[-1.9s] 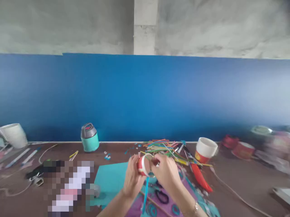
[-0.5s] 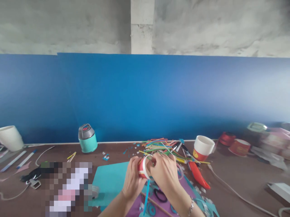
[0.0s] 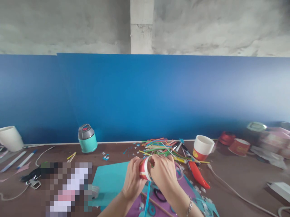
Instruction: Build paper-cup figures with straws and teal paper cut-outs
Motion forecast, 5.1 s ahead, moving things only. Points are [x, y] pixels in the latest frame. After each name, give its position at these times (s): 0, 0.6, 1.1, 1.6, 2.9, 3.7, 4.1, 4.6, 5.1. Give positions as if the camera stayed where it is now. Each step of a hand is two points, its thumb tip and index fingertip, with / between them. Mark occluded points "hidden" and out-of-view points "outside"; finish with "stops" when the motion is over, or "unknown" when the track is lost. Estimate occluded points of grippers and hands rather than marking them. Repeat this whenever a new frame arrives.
right hand: [151, 162]/[151, 164] [154, 164]/[152, 166] [154, 162]/[152, 166] [153, 161]/[151, 164] [153, 159]/[151, 162] [154, 158]/[152, 160] [154, 160]/[152, 161] [154, 159]/[153, 161] [150, 157]/[149, 159]

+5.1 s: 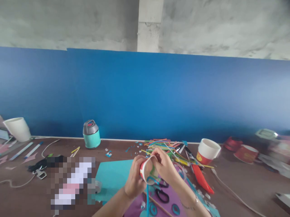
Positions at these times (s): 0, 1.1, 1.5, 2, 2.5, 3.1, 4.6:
red and white paper cup with blue straw: [147, 171] [143, 161] [143, 160] [142, 161] [141, 159] [140, 159] [144, 165]
thin green straw: [153, 171] [150, 157] [153, 157] [152, 156] [151, 155] [150, 154] hidden
left hand: [148, 171]/[147, 161] [145, 165]/[145, 157] [147, 165]/[145, 156] [145, 162]/[144, 156] [143, 160]/[145, 157] [141, 158]/[144, 158] [142, 162]/[148, 166]
right hand: [152, 157]/[152, 159] [154, 155]/[148, 156] [154, 159]/[149, 160] [153, 158]/[152, 164] [153, 157]/[152, 160] [152, 155]/[150, 158] [154, 165]/[150, 168]

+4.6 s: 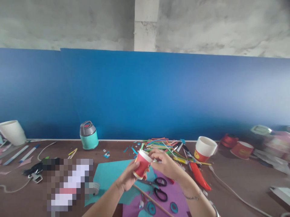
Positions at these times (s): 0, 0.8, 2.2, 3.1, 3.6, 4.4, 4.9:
red and white paper cup with blue straw: [142, 165] [141, 159] [145, 165] [146, 165] [147, 170] [139, 158] [147, 167]
thin green straw: hidden [150, 156] hidden hidden hidden [154, 148] [153, 149]
left hand: [140, 162]/[146, 165] [141, 160]/[144, 158] [151, 176]/[147, 154] [156, 180]/[155, 170] [156, 184]/[156, 162] [145, 167]/[146, 158] [154, 181]/[153, 171]
right hand: [152, 164]/[148, 167] [151, 158]/[152, 162] [153, 160]/[147, 155] [152, 163]/[147, 160] [158, 169]/[149, 166] [150, 149]/[146, 151] [151, 160]/[147, 164]

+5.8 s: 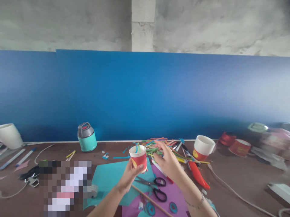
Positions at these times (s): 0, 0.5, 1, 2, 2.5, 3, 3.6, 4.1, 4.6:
red and white paper cup with blue straw: [139, 159] [140, 160] [141, 160] [140, 160] [140, 160] [144, 163] [147, 168] stops
thin green straw: [150, 152] [152, 151] [147, 151] [147, 151] [147, 151] [148, 157] [151, 169] hidden hidden
left hand: [144, 164]/[143, 159] [144, 165]/[144, 158] [147, 167]/[144, 162] [146, 168]/[143, 162] [146, 168]/[143, 163] [151, 174]/[148, 165] [155, 183]/[156, 172] [156, 181]/[154, 174] [157, 183]/[152, 175]
right hand: [155, 153]/[154, 141] [147, 148]/[143, 151] [153, 147]/[151, 156] [155, 147]/[152, 155] [156, 146]/[152, 153] [151, 152]/[150, 145] [146, 158]/[144, 161] [145, 163]/[142, 151] [141, 167]/[137, 166]

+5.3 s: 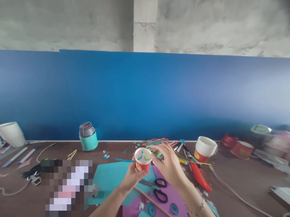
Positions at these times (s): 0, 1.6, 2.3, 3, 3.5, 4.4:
red and white paper cup with blue straw: [143, 160] [125, 172] [119, 175] stops
long wooden stick: [154, 203] [147, 196] [160, 175] [157, 177] stops
teal paper circle cut-out: hidden outside outside [141, 182] [141, 183] [141, 172]
thin white tape roll: [175, 172] [175, 172] [175, 172] [175, 172] [175, 172] [166, 159]
left hand: [150, 169]/[147, 162] [126, 164]/[123, 166] outside/[151, 214] [140, 186]/[140, 184] [139, 185]/[138, 188] [138, 177]/[141, 171]
right hand: [153, 154]/[150, 150] [152, 197]/[148, 186] [157, 166]/[152, 160] [144, 179]/[149, 189] [148, 178]/[150, 188] [165, 163]/[162, 163]

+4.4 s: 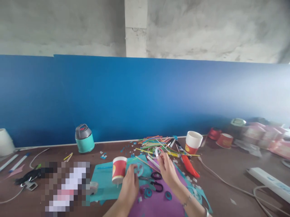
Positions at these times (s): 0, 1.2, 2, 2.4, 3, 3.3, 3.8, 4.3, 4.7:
thin white tape roll: [160, 154] [148, 161] [145, 164] [145, 164] [145, 165] [146, 171] [165, 157] [167, 162] [167, 162]
left hand: [135, 174]/[138, 168] [140, 175]/[146, 167] [140, 170]/[141, 174] [140, 171]/[141, 175] [140, 170]/[140, 174] [140, 169]/[140, 175] [132, 161]/[133, 164] [138, 162]/[138, 168] [136, 159]/[136, 164]
right hand: [160, 158]/[157, 158] [147, 170]/[144, 172] [146, 173]/[140, 174] [146, 173]/[140, 175] [144, 172]/[146, 182] [143, 169]/[150, 179] [162, 162]/[159, 162] [144, 164]/[142, 163] [142, 161]/[140, 161]

